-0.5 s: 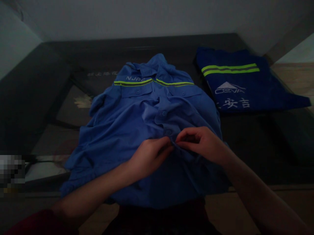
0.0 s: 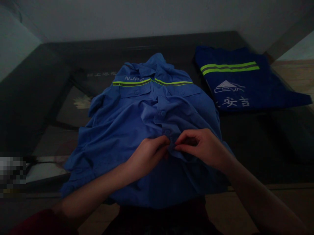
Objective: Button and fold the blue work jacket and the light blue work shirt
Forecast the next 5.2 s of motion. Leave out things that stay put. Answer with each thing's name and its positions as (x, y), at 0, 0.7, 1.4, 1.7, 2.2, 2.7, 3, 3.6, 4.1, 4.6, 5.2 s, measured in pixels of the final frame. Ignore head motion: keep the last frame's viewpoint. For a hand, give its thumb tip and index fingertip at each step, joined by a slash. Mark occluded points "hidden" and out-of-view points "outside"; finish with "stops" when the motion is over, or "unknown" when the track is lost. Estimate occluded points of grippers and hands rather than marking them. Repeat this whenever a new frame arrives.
left hand: (167, 147)/(169, 154) (171, 146)/(167, 154) (168, 142)/(167, 152) (166, 148)/(171, 150) (168, 144)/(167, 149) (172, 144)/(170, 148) (171, 144)/(169, 148) (170, 143)/(168, 147) (171, 146)/(169, 150) stops
right hand: (174, 148)/(175, 148) (173, 150)/(174, 150) (171, 147)/(173, 145) (170, 146)/(175, 144) (171, 162)/(170, 143) (176, 137)/(175, 141) (175, 138)/(174, 143) (175, 140)/(176, 145) (180, 132)/(178, 146) (173, 147)/(175, 144) (170, 151)/(172, 153)

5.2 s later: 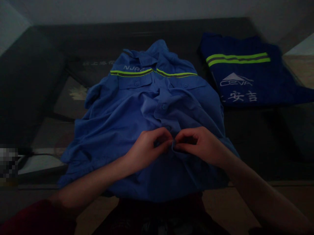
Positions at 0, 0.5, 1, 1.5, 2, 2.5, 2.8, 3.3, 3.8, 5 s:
left hand: (173, 141)/(171, 144) (168, 150)/(165, 156) (171, 151)/(170, 160) (166, 153)/(168, 159) (174, 143)/(167, 155) (174, 144)/(165, 153) (173, 145)/(162, 153) (175, 145)/(164, 150) (173, 148)/(166, 150) (171, 142)/(165, 150)
right hand: (171, 147)/(173, 149) (173, 147)/(174, 148) (174, 145)/(174, 146) (170, 146)/(175, 149) (171, 148)/(174, 150) (172, 144)/(176, 150) (171, 140)/(177, 148) (172, 137)/(176, 145) (172, 140)/(175, 145) (171, 144)/(176, 147)

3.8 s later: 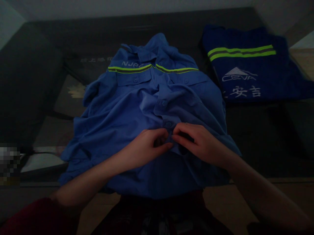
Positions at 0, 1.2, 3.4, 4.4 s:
light blue work shirt: (154, 117) (154, 117) (146, 136) (154, 117)
left hand: (173, 145)/(166, 148) (171, 139)/(165, 148) outside (48, 151)/(59, 136)
right hand: (172, 138)/(176, 142) (171, 142)/(176, 144) (285, 204)/(258, 177) (276, 152)/(269, 130)

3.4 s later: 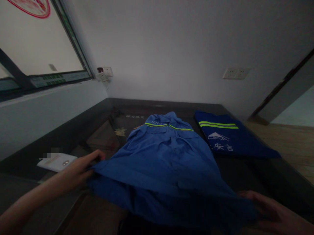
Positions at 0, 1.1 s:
light blue work shirt: (167, 155) (170, 149)
left hand: (97, 167)/(104, 164) (112, 159)/(117, 153)
right hand: (253, 221)/(238, 205) (227, 173)/(228, 165)

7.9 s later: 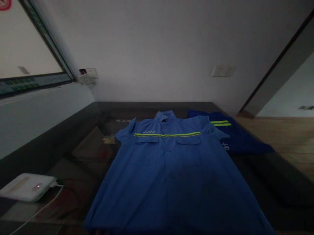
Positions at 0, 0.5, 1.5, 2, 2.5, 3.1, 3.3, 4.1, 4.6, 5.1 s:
light blue work shirt: (168, 167) (168, 166) (168, 164) (168, 165) (160, 171) (164, 161) (167, 159) (164, 160) stops

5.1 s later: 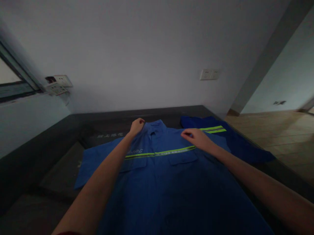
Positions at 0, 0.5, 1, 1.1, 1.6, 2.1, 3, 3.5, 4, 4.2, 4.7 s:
light blue work shirt: (158, 191) (156, 178) (157, 182) (157, 181) (157, 182) (157, 182) (157, 184) stops
right hand: (182, 136)/(181, 137) (157, 120)/(161, 116) (166, 124)/(165, 122) (167, 124)/(166, 123) (166, 125)/(165, 123) (168, 126)/(165, 124) (170, 126)/(167, 124) (170, 124)/(168, 123) stops

